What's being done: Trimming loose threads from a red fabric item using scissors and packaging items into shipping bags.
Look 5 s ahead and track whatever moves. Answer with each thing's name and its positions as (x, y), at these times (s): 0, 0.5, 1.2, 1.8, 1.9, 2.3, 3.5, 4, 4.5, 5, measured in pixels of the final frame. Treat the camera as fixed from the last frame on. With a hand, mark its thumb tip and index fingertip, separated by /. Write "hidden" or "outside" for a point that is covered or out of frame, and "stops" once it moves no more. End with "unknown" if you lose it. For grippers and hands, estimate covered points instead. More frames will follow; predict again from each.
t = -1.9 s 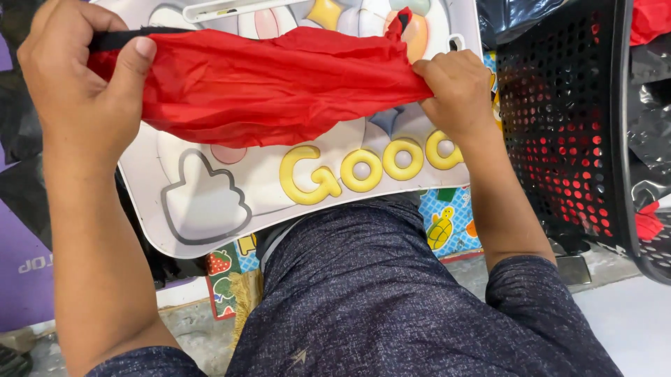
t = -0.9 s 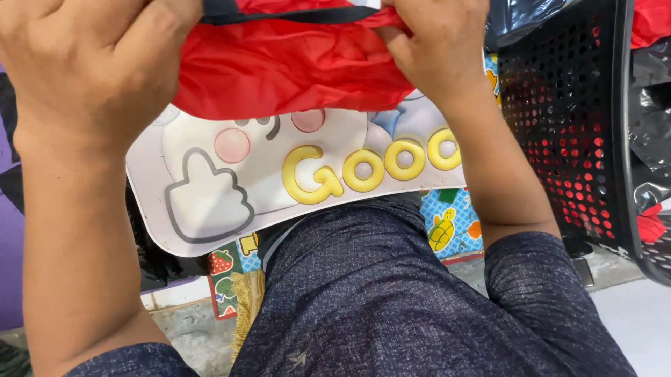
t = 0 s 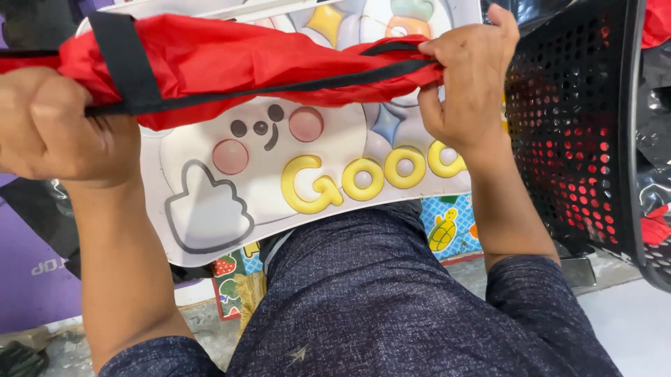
red fabric cover with black elastic trim: (241, 68) (247, 97) (269, 74) (284, 40) (290, 40) (253, 45) (271, 28) (277, 33) (278, 32) (297, 53)
left hand: (76, 34)/(82, 98) (158, 144)/(158, 135) (210, 131)/(168, 84) (177, 96)/(131, 51) (179, 117)/(177, 101) (361, 123)/(365, 105) (177, 36)/(146, 16) (169, 47)/(148, 21) (256, 67)/(225, 30) (289, 86)/(285, 81)
right hand: (429, 69)/(422, 46) (409, 84)/(426, 83) (429, 102)/(444, 89) (450, 90)/(461, 77) (447, 86)/(465, 72) (403, 107)/(436, 89) (497, 87)/(501, 77) (487, 94)/(497, 87) (420, 93)/(493, 49) (448, 92)/(442, 93)

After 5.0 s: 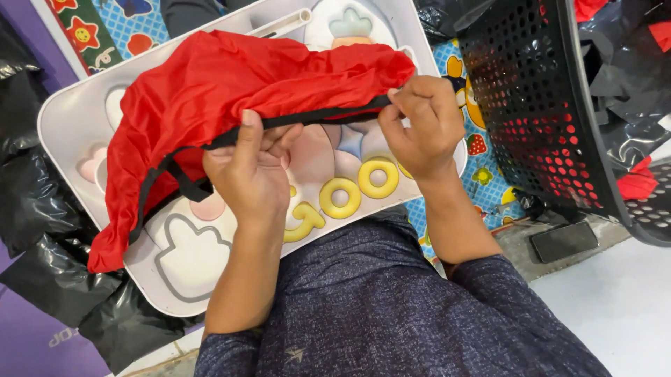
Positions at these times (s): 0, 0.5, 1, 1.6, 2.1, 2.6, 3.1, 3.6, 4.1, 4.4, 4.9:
red fabric cover with black elastic trim: (241, 86) (239, 76) (237, 80) (244, 88) (234, 93) (249, 81) (277, 85) (302, 72) (297, 77) stops
left hand: (242, 117)/(239, 112) (218, 108)/(254, 128) (204, 119)/(241, 120) (281, 120)/(301, 137) (184, 136)/(214, 136) (218, 128)/(243, 130) (251, 157)/(277, 155) outside outside (273, 345)/(276, 339) (279, 351)/(282, 339)
right hand: (397, 87)/(388, 90) (436, 65)/(440, 70) (453, 59)/(458, 69) (336, 123)/(343, 122) (401, 83)/(399, 92) (366, 97)/(365, 92) (319, 117)/(315, 117) (360, 83)/(356, 74) (358, 87)/(353, 76) (361, 82)/(355, 70) (351, 80)/(348, 71)

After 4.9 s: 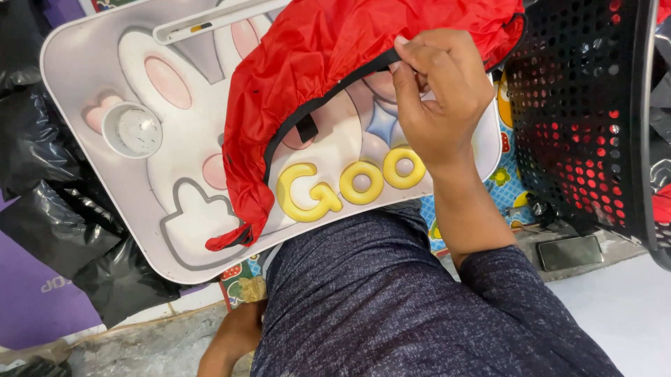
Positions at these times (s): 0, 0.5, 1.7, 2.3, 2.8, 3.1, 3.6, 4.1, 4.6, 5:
red fabric cover with black elastic trim: (330, 47) (320, 59) (306, 74) (305, 68) (290, 64) (282, 68) (285, 74) (295, 75) (297, 74) (301, 69)
left hand: (270, 327)/(274, 315) (263, 306)/(264, 306) (311, 132)/(313, 128) (269, 126)/(276, 119) (202, 133)/(219, 134) (192, 143)/(216, 148) (219, 142)/(252, 136) (250, 148)/(281, 153) (249, 147)/(287, 147) (250, 147)/(287, 141)
right hand: (395, 61)/(396, 51) (391, 71)/(390, 58) (334, 116)/(338, 114) (344, 102)/(345, 113) (394, 81)/(397, 92) (418, 62)/(423, 70) (363, 87)/(365, 74) (301, 135)/(303, 126) (318, 127)/(318, 124) (303, 130)/(309, 118)

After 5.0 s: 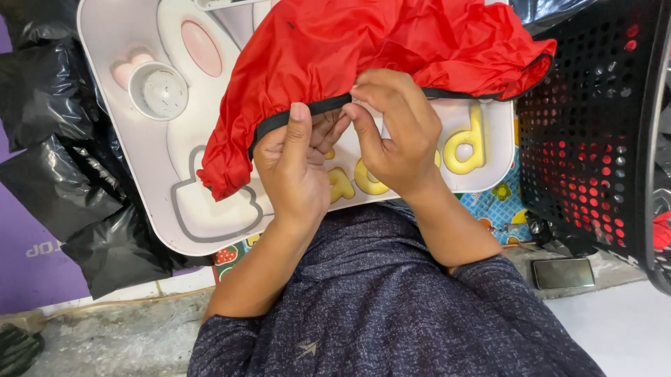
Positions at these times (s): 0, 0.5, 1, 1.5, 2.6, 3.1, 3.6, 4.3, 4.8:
red fabric cover with black elastic trim: (356, 44) (364, 45) (395, 57) (404, 69) (414, 83) (402, 79) (396, 79) (387, 83) (371, 83)
left hand: (295, 112)/(329, 114) (318, 123)/(326, 106) (310, 109)/(316, 109) (319, 116)/(308, 104) (296, 90)/(287, 90) (265, 64)/(252, 59) (252, 68)/(241, 64) (282, 87)/(275, 70) (275, 86)/(266, 72)
right hand: (345, 106)/(355, 93) (357, 94)/(360, 87) (366, 98)/(360, 100) (341, 107)/(336, 95) (538, 119)/(535, 101) (455, 169)/(477, 164) (456, 160)/(473, 155) (480, 171)/(479, 163) (521, 177)/(541, 177)

